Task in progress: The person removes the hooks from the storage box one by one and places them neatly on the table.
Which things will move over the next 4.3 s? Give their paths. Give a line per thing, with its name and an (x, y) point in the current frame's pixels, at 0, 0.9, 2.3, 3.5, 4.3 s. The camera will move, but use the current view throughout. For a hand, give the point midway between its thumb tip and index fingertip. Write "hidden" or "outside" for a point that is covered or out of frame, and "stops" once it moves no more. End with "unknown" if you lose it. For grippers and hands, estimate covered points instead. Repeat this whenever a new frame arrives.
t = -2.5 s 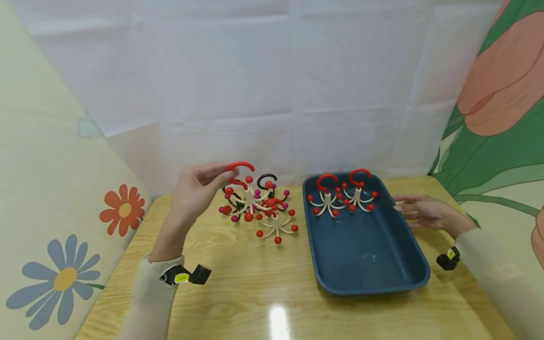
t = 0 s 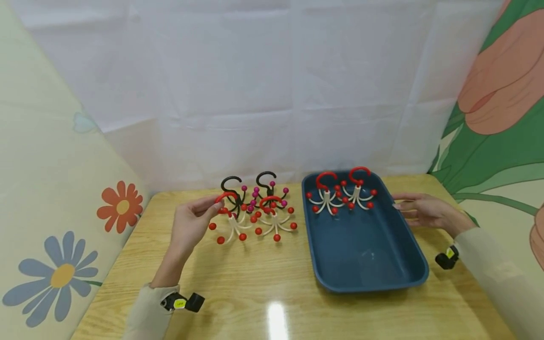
left hand: (207, 200) (209, 205) (274, 179) (306, 171) (307, 174)

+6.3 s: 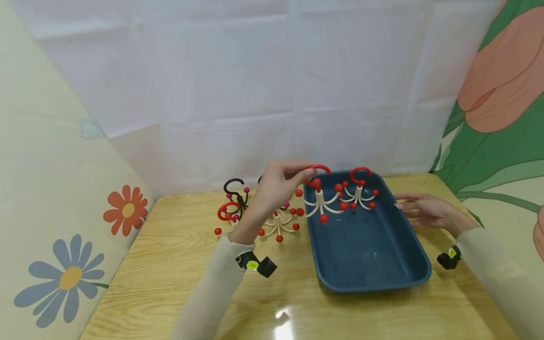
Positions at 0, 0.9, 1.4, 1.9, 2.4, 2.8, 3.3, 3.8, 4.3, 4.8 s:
red and cream multi-prong hook: (319, 195) (287, 231) (285, 241) (284, 249) stops
left hand: (299, 169) (266, 207) (263, 217) (265, 226) (263, 225) (262, 226) (262, 227) (271, 215) (286, 193) (303, 176)

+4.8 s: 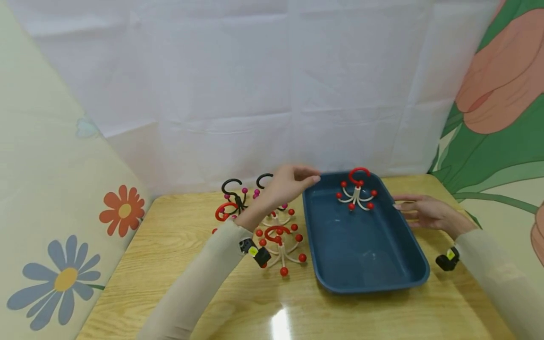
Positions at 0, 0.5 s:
left hand: (303, 176) (321, 169)

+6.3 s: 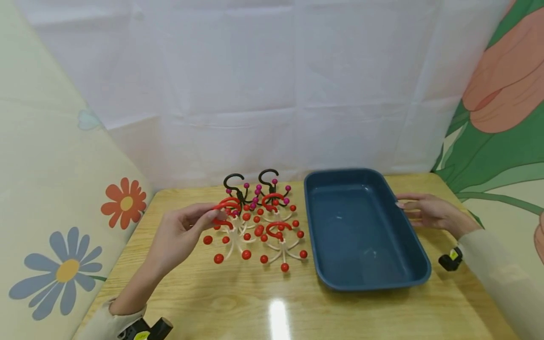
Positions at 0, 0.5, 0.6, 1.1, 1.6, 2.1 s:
red and cream multi-prong hook: (233, 232) (235, 245) (236, 247) (239, 249) stops
left hand: (206, 210) (211, 225) (212, 226) (215, 228) stops

